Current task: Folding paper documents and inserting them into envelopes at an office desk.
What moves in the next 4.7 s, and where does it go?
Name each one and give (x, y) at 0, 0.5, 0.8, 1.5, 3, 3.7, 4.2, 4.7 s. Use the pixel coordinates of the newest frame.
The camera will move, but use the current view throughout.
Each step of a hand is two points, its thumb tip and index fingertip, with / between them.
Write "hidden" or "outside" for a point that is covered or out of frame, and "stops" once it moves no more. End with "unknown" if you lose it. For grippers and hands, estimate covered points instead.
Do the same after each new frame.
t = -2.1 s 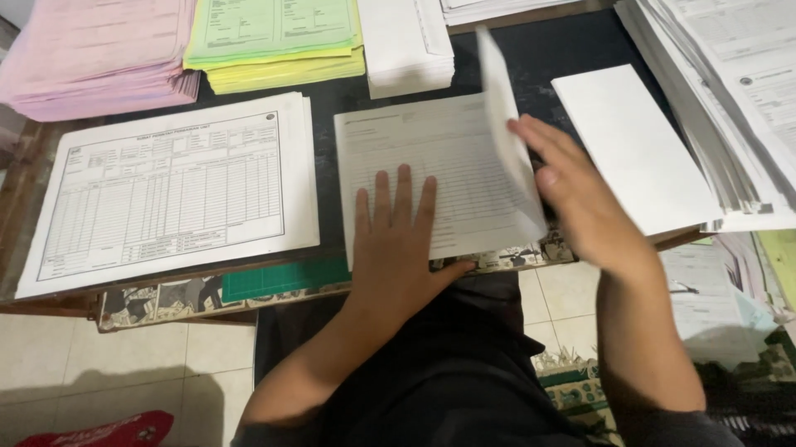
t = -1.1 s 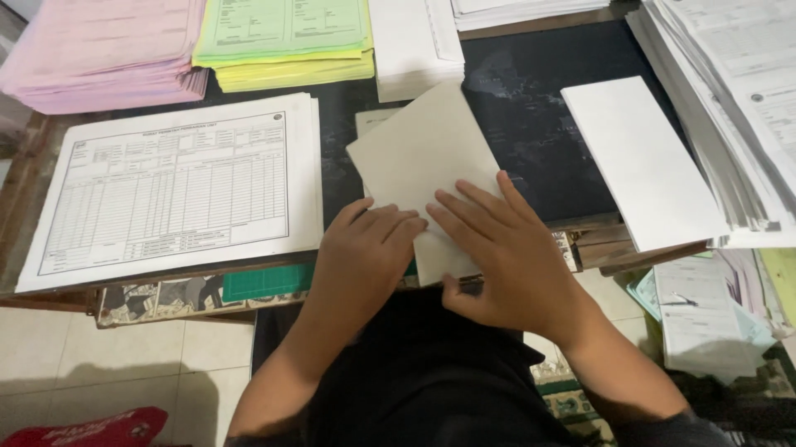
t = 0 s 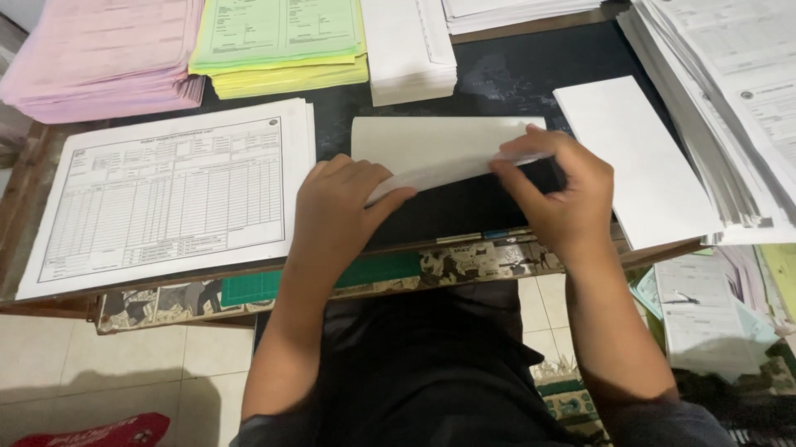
white printed form sheet: (445, 151) (448, 161) (451, 168) (457, 181) (466, 207) (460, 165) (455, 166) (448, 166)
left hand: (410, 192)/(390, 181) (370, 166)/(358, 170) (360, 159)/(350, 176) (350, 155)/(340, 179) (346, 178)/(337, 182) (371, 139)/(364, 144) (365, 139)/(377, 128) (409, 162)/(382, 138)
right hand: (489, 163)/(502, 149) (543, 125)/(539, 119) (561, 116)/(564, 127) (574, 113)/(585, 123) (596, 127)/(607, 122) (512, 107)/(520, 114) (510, 113)/(507, 119) (434, 208)/(443, 178)

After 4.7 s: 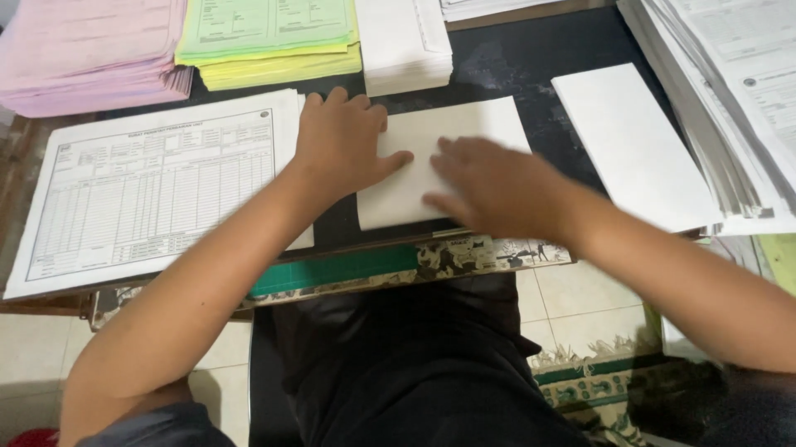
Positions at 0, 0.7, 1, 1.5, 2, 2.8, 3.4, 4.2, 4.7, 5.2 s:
white printed form sheet: (443, 159) (447, 160) (445, 161) (446, 166) (444, 168) (444, 165) (444, 155) (429, 149) (423, 150) (419, 147)
left hand: (403, 155)/(376, 131) (431, 157)/(387, 134) (514, 300)/(485, 205) (446, 296)/(412, 213) (444, 295)/(409, 213) (407, 244)/(402, 212) (410, 148)/(397, 102) (383, 123)/(410, 106) (404, 199)/(425, 147) (405, 207)/(418, 159)
right hand: (428, 202)/(438, 171) (443, 269)/(444, 192) (447, 265)/(443, 197) (449, 263)/(445, 194) (484, 253)/(495, 178) (497, 228)/(496, 178) (469, 154)/(458, 92) (476, 113)/(458, 100) (471, 213)/(454, 185) (482, 198)/(461, 174)

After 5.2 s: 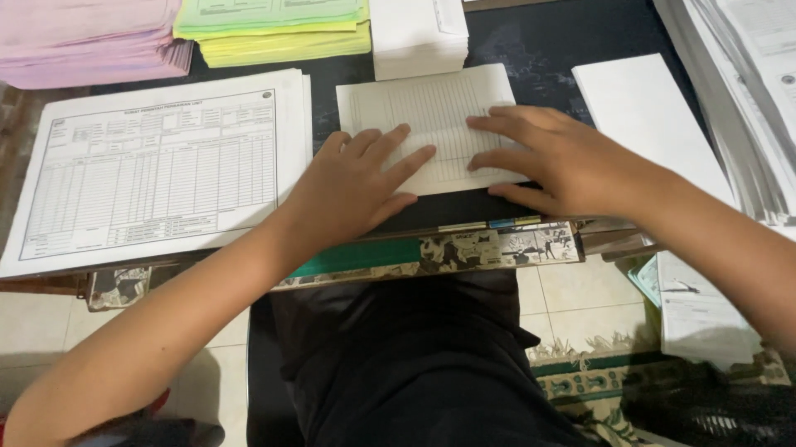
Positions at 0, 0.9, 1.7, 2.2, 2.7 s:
left hand: (414, 197)/(429, 147) (410, 197)/(420, 168) (402, 196)/(409, 193) (386, 203)/(412, 189) (418, 214)/(411, 194)
right hand: (496, 191)/(475, 165) (497, 186)/(474, 164) (497, 183)/(472, 162) (498, 183)/(473, 161) (477, 192)/(467, 143)

